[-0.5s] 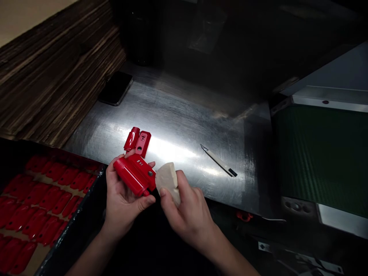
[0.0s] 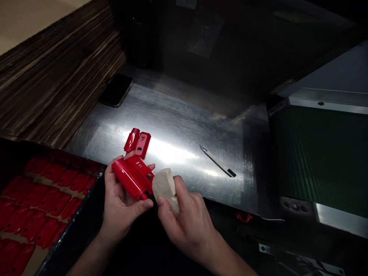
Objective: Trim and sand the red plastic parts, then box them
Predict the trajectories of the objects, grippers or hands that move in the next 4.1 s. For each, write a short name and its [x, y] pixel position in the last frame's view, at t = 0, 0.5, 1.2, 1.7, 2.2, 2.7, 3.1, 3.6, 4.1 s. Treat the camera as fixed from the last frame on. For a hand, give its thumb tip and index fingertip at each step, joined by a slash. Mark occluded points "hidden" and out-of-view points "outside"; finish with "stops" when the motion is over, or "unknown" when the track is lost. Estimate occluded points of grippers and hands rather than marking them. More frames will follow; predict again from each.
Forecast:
red plastic part: [134, 177] [134, 177] [134, 175] [135, 175] [135, 177] [137, 178] [144, 179] [145, 175] [145, 190]
beige half-round sanding pad: [164, 188] [166, 187] [165, 186] [161, 190] [167, 188] [166, 190] [181, 168] [184, 164] [178, 131]
left hand: [154, 198]/[125, 159] [154, 199]/[124, 158] [154, 196]/[126, 158] [155, 196]/[128, 159] [154, 198]/[126, 159] [154, 197]/[128, 158] [149, 200]/[134, 157] [138, 184]/[146, 161] [144, 212]/[140, 160]
right hand: [163, 196]/[164, 196] [164, 195]/[165, 195] [164, 194]/[164, 195] [161, 203]/[161, 201] [165, 199]/[166, 199] [163, 200]/[165, 201] [179, 174]/[184, 177] [182, 168]/[185, 172] [182, 154]/[186, 142]

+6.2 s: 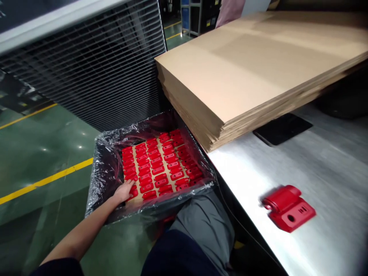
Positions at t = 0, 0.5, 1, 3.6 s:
red plastic part: [289, 208] [289, 208] [289, 208] outside
left hand: [135, 193]/[136, 185] [138, 193]/[139, 184] [163, 166]/[162, 167] outside

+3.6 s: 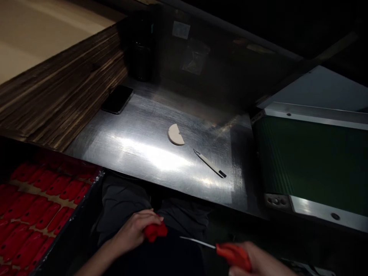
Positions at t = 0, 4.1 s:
brown cardboard sheet: [43, 34] outside
right hand: [227, 259]/[226, 250] outside

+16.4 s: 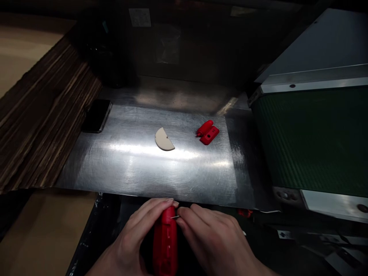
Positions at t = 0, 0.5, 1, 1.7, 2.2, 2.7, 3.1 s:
white trimming knife: [177, 217] [176, 224] [176, 226] [175, 225] [175, 219] [193, 217] [199, 213]
red plastic part: [166, 242] [164, 249] [163, 251] [166, 246] [165, 240] [168, 228] [168, 228]
left hand: outside/[165, 205] outside/[167, 211] outside/[167, 213] outside/[166, 208] outside/[166, 202] [174, 248]/[173, 198] [174, 246]/[174, 198]
right hand: [183, 219]/[177, 219] [179, 226]/[167, 215] [178, 225]/[175, 234] [176, 223]/[178, 232] [178, 214]/[177, 228] [175, 215]/[176, 214] [177, 214]/[183, 217]

